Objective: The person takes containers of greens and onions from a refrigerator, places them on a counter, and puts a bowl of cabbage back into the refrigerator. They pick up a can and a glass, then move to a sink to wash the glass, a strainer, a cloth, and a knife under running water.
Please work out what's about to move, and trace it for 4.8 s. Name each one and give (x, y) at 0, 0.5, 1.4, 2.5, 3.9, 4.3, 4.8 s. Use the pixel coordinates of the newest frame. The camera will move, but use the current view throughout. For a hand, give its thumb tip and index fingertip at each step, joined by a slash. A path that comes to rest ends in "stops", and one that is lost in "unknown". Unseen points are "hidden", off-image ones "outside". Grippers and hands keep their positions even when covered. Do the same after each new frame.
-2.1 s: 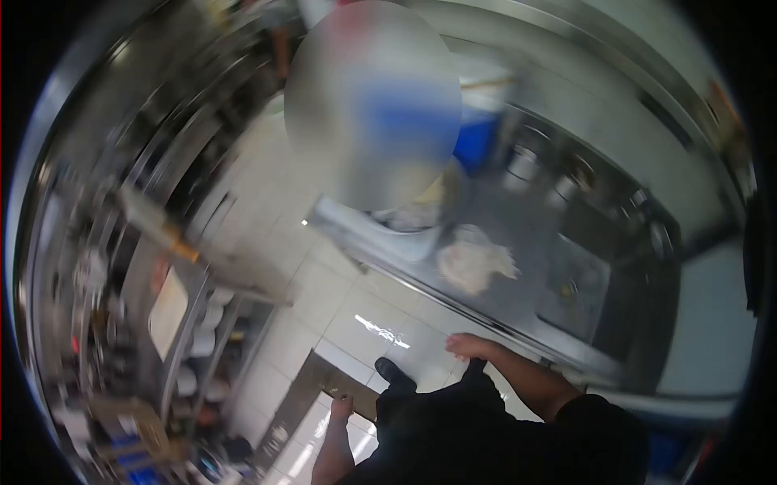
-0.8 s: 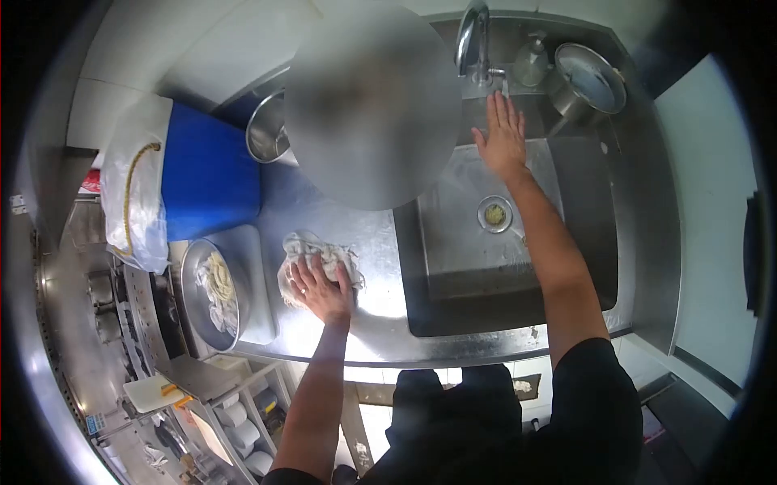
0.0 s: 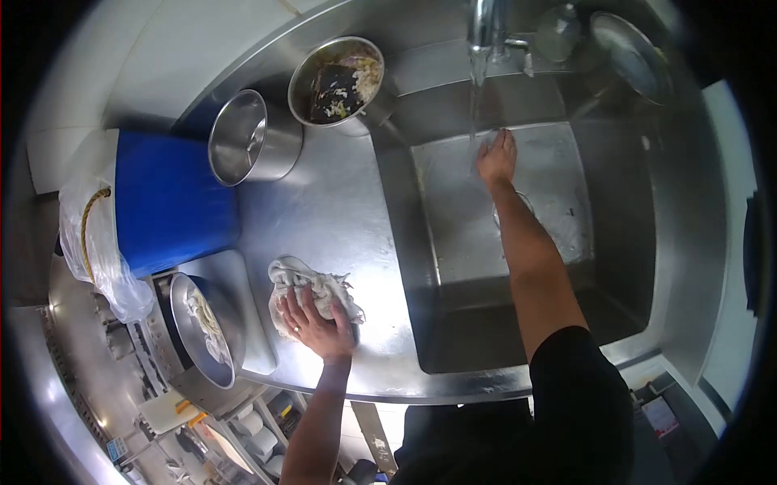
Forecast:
right hand: (483, 147)/(501, 131) (426, 198)/(420, 178) (468, 272)/(455, 248) (505, 288)/(504, 281) (547, 240)/(553, 247) (570, 254)/(569, 259) (531, 214)/(524, 226)

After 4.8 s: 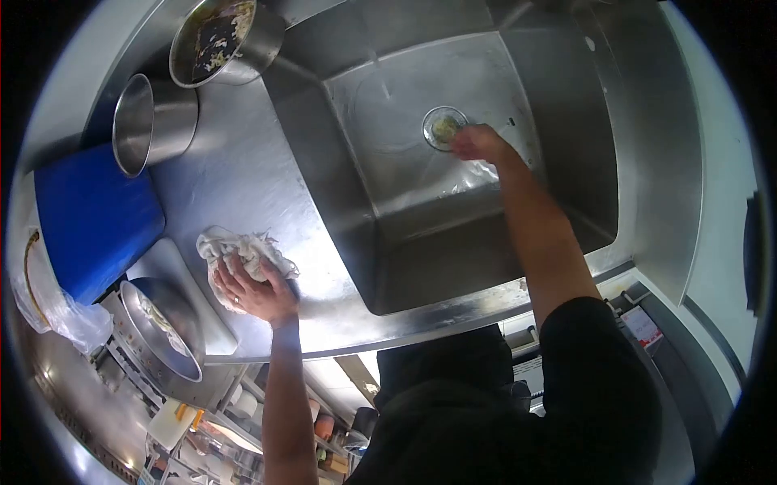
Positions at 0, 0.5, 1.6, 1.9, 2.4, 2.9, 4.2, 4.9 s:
round metal sink strainer: (444, 127) (444, 127) (444, 127) (444, 127) (444, 127) (446, 129) (303, 83) (242, 47)
right hand: (464, 128)/(458, 141) (444, 164)/(436, 172) (508, 102)/(531, 109) (467, 100)/(482, 83) (459, 75)/(468, 57) (454, 161)/(450, 147) (320, 124)/(305, 111) (226, 63)/(247, 73)

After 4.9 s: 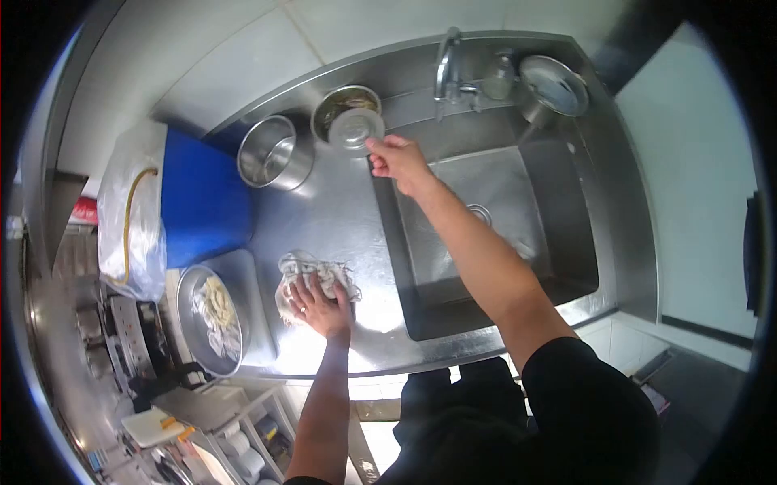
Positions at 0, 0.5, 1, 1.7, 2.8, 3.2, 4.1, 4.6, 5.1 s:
cream cloth with red stripe: (311, 291) (311, 291) (311, 291) (311, 291) (312, 293) (342, 265) (436, 185) (445, 202) (567, 219)
thin white cloth: (300, 264) (300, 264) (300, 264) (300, 264) (298, 266) (314, 254) (391, 157) (376, 210) (384, 215)
round metal sink strainer: (357, 132) (474, 222) stops
steel bowl with blue sponge: (551, 87) (551, 87) (551, 87) (552, 96) (488, 275) stops
left hand: (336, 284)/(313, 274) (334, 285)/(312, 276) (335, 290)/(315, 284) (404, 273)/(376, 260) (335, 291)/(301, 289) (351, 272)/(321, 273) (391, 181)/(420, 158) (368, 213)/(387, 198) (345, 216)/(360, 200)
right hand: (368, 141)/(377, 151) (473, 247)/(478, 246) (492, 233)/(496, 238) (563, 119)/(567, 119) (503, 218)/(508, 210) (426, 179)/(427, 172) (406, 154)/(398, 157) (456, 196)/(453, 189) (596, 176)/(593, 166)

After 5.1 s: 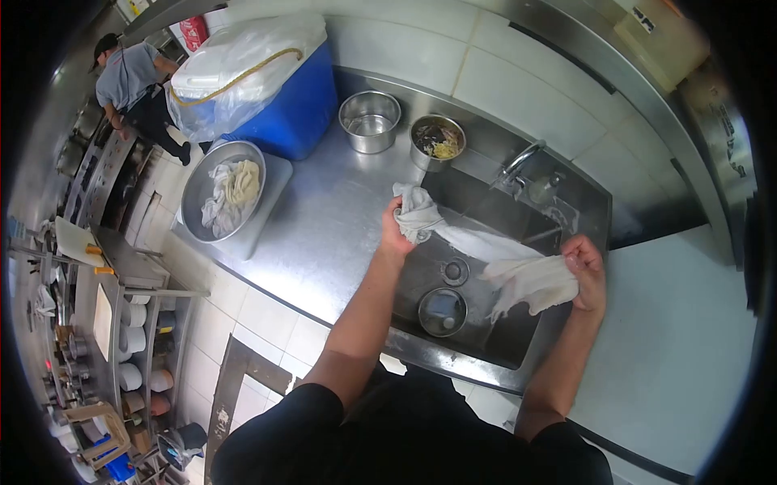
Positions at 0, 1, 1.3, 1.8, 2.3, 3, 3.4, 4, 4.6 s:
cream cloth with red stripe: (534, 281) (535, 230) (561, 228) (576, 233) (499, 233) (483, 190) (507, 201) (497, 190) (498, 192)
thin white cloth: (418, 215) (499, 274) (447, 285) (192, 176) (228, 171) stops
left hand: (402, 195)/(419, 193) (502, 304)/(492, 285) (443, 296)/(442, 285) (197, 165)/(199, 161) (231, 203)/(224, 196) (415, 203)/(410, 177) (483, 196)/(480, 187) (481, 193)/(480, 181) (489, 174)/(491, 180)
right hand: (565, 257)/(566, 254) (580, 185)/(574, 178) (603, 204)/(602, 180) (631, 196)/(619, 177) (548, 204)/(541, 197) (483, 167)/(484, 165) (521, 184)/(518, 182) (501, 178)/(496, 176) (496, 175)/(485, 177)

